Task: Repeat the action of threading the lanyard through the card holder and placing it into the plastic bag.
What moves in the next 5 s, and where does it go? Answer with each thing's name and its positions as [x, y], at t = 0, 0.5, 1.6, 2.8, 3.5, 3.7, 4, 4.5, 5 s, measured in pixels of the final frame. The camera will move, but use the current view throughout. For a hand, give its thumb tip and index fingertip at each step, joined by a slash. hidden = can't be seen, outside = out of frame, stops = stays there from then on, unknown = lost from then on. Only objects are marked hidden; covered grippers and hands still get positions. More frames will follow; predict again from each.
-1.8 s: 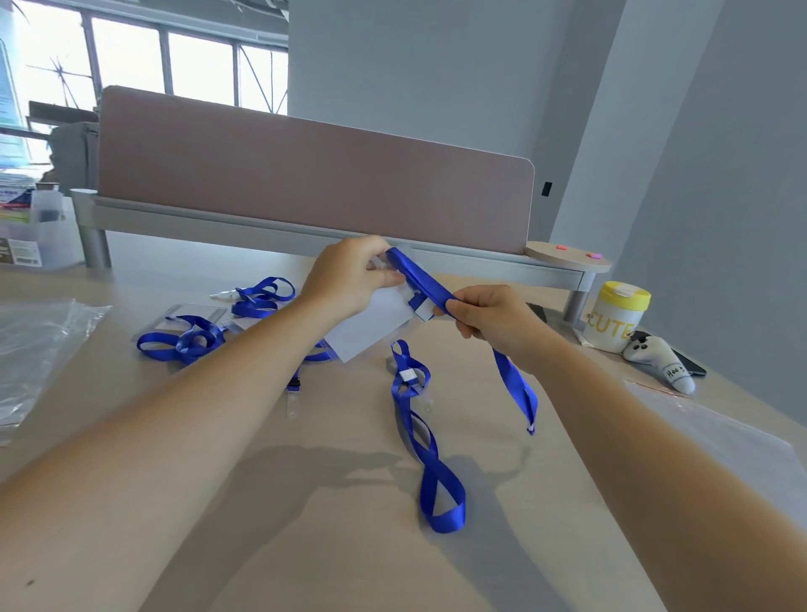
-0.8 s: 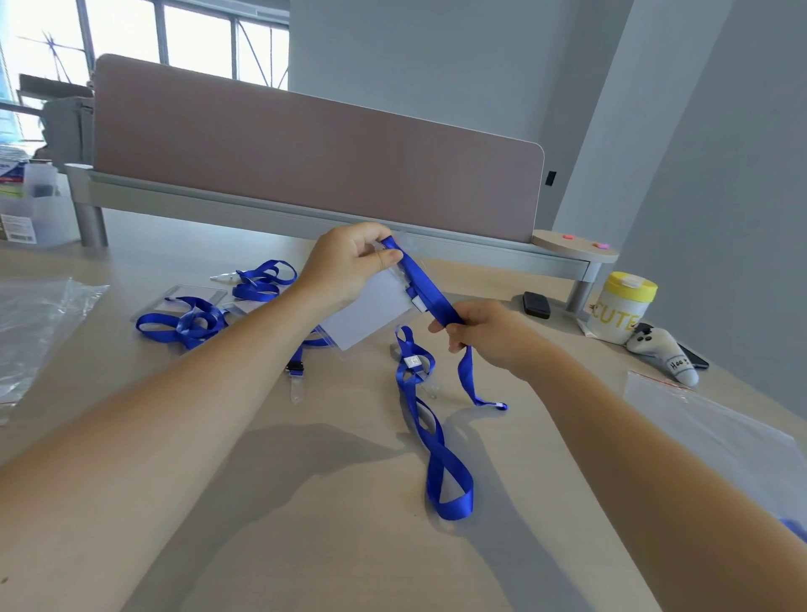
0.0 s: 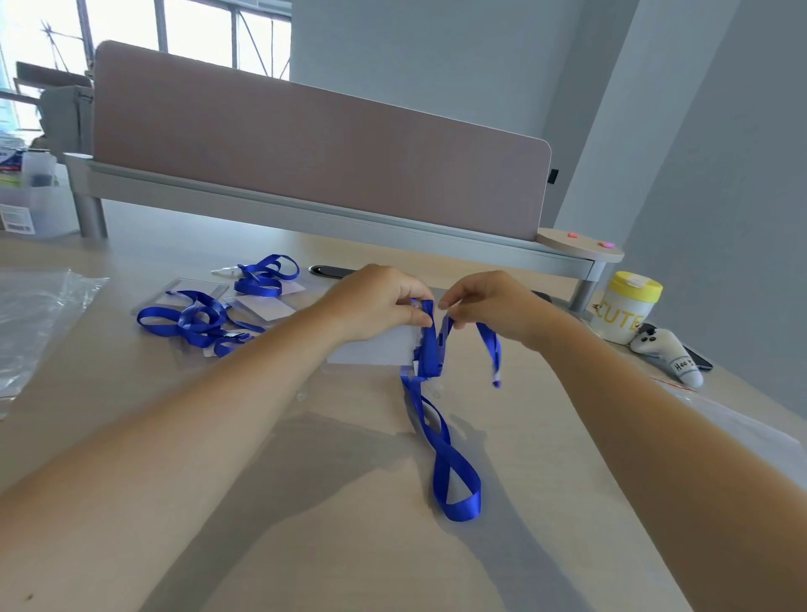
card holder with blue lanyard: [397, 343] [396, 351] [396, 369] [145, 401] [199, 403] [185, 404] [185, 392] [379, 377] [407, 406]
clear zip bag: [32, 322] [32, 322] [32, 322] [32, 322] outside outside [86, 334] [204, 358] [241, 378]
left hand: [429, 314]/[432, 310] [429, 317]/[421, 309] [427, 335]/[424, 314] outside outside outside outside/[33, 407] [261, 433]/[295, 411] [271, 493]/[296, 454]
right hand: [448, 310]/[436, 309] [441, 289]/[445, 284] [423, 366]/[422, 367] [186, 392]/[182, 424] [224, 402]/[225, 412] [209, 403]/[211, 417] [228, 391]/[218, 414] [404, 396]/[402, 400] [437, 421]/[430, 421]

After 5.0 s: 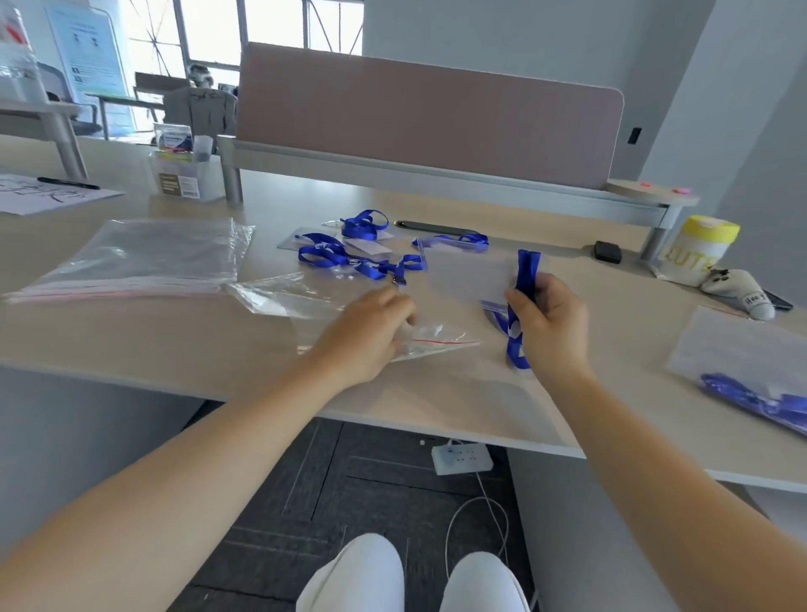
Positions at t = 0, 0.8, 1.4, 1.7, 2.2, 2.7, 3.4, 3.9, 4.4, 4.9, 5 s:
card holder with blue lanyard: [492, 278] [439, 328] [434, 349] [448, 334] [470, 315] [457, 284] [440, 286] [407, 302] [397, 283] stops
clear zip bag: [340, 313] [337, 311] [345, 316] [347, 309] [374, 308] [373, 301] [377, 309] [388, 311] [394, 279] stops
left hand: [400, 332]/[413, 314] [307, 358]/[328, 336] [352, 372]/[377, 310] [392, 320]/[408, 270] [426, 301]/[440, 278] [426, 279]/[442, 243] [422, 259]/[436, 242] [394, 226]/[399, 220] [371, 187]/[374, 187] [374, 247]/[377, 242] [375, 238]/[377, 241]
right hand: [513, 289]/[508, 287] [470, 326]/[466, 335] [456, 329]/[455, 305] [461, 318]/[448, 305] [471, 288]/[470, 282] [459, 267]/[453, 262] [447, 246]/[435, 248] [424, 284]/[437, 250] [439, 273]/[448, 255] [457, 224]/[472, 196] [455, 225]/[494, 187]

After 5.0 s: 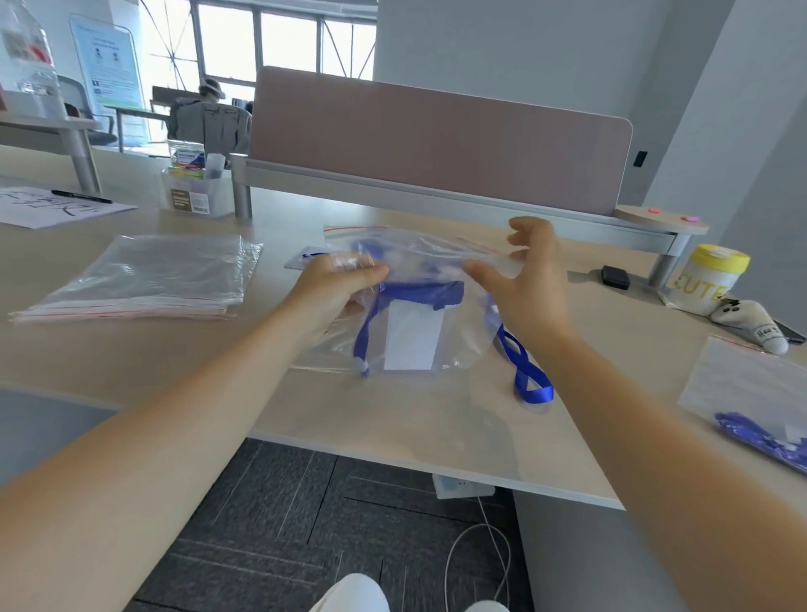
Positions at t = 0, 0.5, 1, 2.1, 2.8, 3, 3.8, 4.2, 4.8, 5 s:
card holder with blue lanyard: [410, 323] [406, 318] [422, 308] outside [775, 471] [766, 480] [783, 440] stops
clear zip bag: [403, 303] [406, 299] [432, 262] outside [759, 440] [746, 457] [757, 411] stops
blue lanyard with black buckle: [518, 360] [518, 360] [518, 360] [518, 360] [518, 360] [518, 360] [518, 360] [518, 360] [511, 293] [508, 287]
left hand: [385, 267]/[387, 271] [374, 260]/[373, 267] [371, 213]/[373, 182] outside [743, 353]/[743, 329] [726, 374]/[717, 351] [649, 350]/[638, 319] [541, 359]/[520, 333] [446, 325]/[429, 310] [445, 325]/[432, 308]
right hand: [466, 257]/[505, 219] [466, 290]/[473, 296] [517, 228]/[515, 213] outside outside outside [757, 371]/[760, 353] [580, 341]/[577, 322] [496, 320]/[488, 322] [509, 313]/[500, 313]

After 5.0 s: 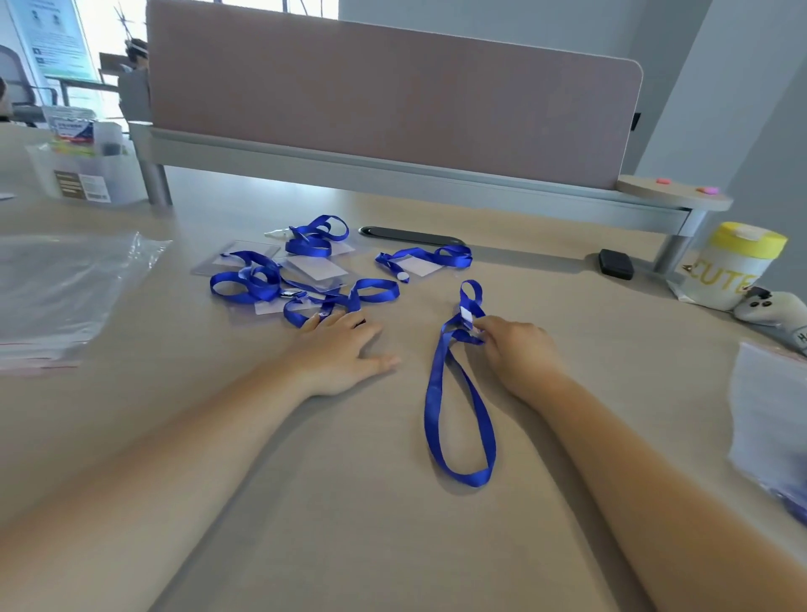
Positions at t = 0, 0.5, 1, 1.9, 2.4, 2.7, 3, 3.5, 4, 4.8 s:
blue lanyard with black buckle: [456, 379] [458, 388] [468, 398] [474, 380] [481, 398] [470, 385] [467, 385] [471, 387] [482, 414] [507, 425]
clear card holder with white card: [419, 266] [419, 266] [419, 266] [438, 287] [443, 297] [440, 298] [444, 301] [451, 293] [483, 319] [512, 308]
blue lanyard: [431, 257] [431, 257] [431, 257] [454, 262] [472, 271] [464, 257] [491, 273] stops
left hand: [398, 353]/[385, 324] [399, 352]/[386, 322] [404, 335]/[393, 302] [448, 320]/[440, 303] [450, 301]/[434, 280] [457, 313]/[428, 277] [446, 317]/[423, 279] [444, 323]/[428, 254] [466, 327]/[451, 299] [526, 273]/[518, 280]
right hand: [487, 330]/[476, 327] [485, 339]/[484, 342] [497, 304]/[491, 308] [504, 299]/[490, 302] [512, 307]/[498, 313] [488, 299]/[484, 313] [482, 293]/[480, 305] [521, 286]/[519, 290] [539, 312]/[551, 300] [529, 289]/[555, 310]

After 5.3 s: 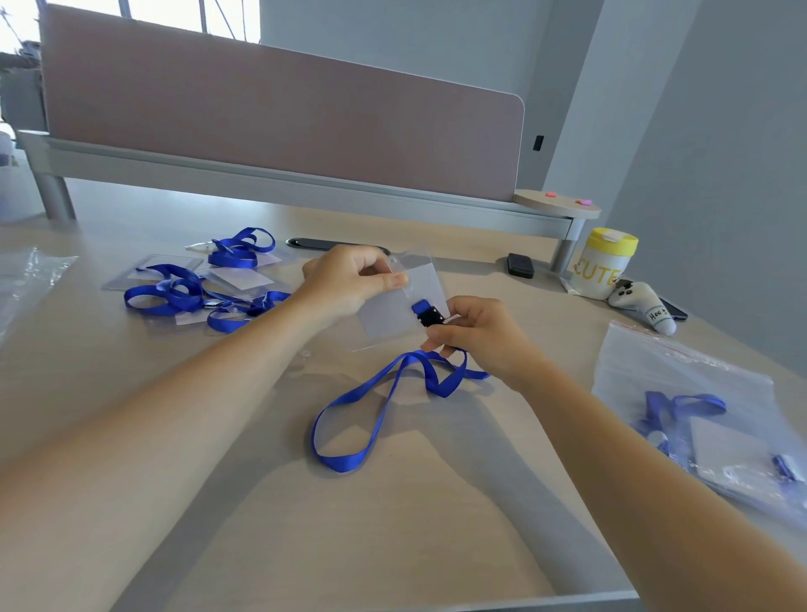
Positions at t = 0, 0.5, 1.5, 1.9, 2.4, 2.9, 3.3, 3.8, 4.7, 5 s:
blue lanyard with black buckle: [393, 389] [381, 392] [419, 379] [429, 376] [446, 352] [445, 340] [423, 324] [406, 328] [416, 308] [410, 319]
clear card holder with white card: [401, 304] [370, 320] [377, 328] [369, 316] [372, 285] [368, 307] [373, 319] [376, 347] [380, 315] [384, 324]
left hand: [407, 273]/[393, 286] [385, 290]/[371, 297] [392, 294]/[375, 295] [393, 266]/[399, 248] [379, 245]/[371, 245] [376, 278]/[388, 267] [390, 295]/[400, 283] [403, 312]/[400, 308] [400, 283]/[398, 271] [399, 297]/[404, 281]
right hand: [424, 331]/[423, 325] [429, 324]/[403, 326] [416, 273]/[402, 279] [413, 289]/[420, 296] [422, 314]/[413, 314] [418, 322]/[412, 315] [422, 307]/[419, 306] [413, 285]/[418, 282] [404, 308]/[433, 308] [396, 329]/[389, 319]

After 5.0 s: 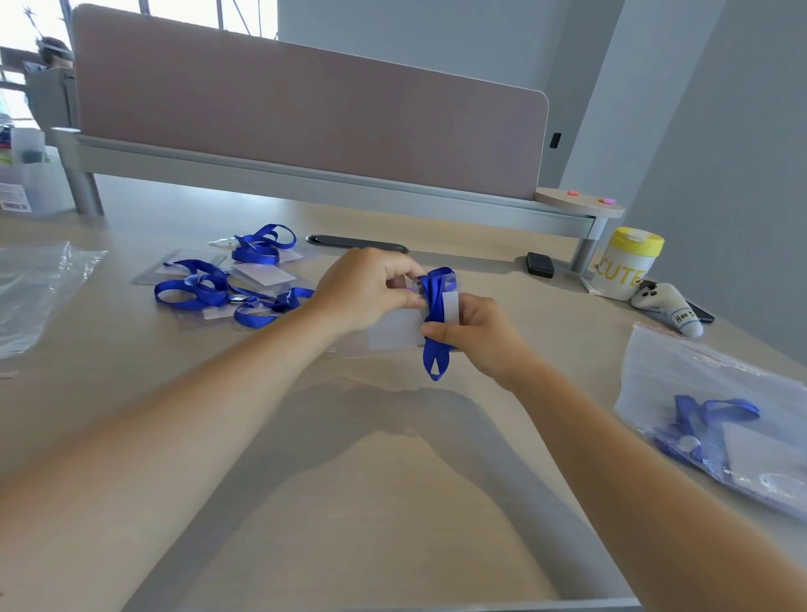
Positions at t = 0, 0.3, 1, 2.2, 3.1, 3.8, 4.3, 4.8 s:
blue lanyard with black buckle: [436, 318] [401, 330] [242, 344] [298, 313] [508, 349] [455, 322] [424, 321] [421, 329]
clear card holder with white card: [410, 322] [375, 330] [205, 337] [266, 305] [474, 348] [421, 331] [399, 327] [401, 349]
clear zip bag: [35, 293] [35, 293] [35, 293] [39, 335] [331, 340] [327, 340] [317, 340] [351, 361]
left hand: [426, 295]/[431, 280] [385, 315]/[383, 285] outside [70, 356]/[69, 327] [383, 365]/[388, 317] [308, 322]/[312, 275] [355, 311]/[360, 300] [393, 313]/[410, 304]
right hand: [422, 327]/[415, 317] [390, 329]/[382, 325] [226, 341]/[244, 346] [291, 312]/[289, 324] [510, 349]/[493, 344] [449, 322]/[460, 296] [430, 313]/[416, 304] [423, 300]/[417, 301]

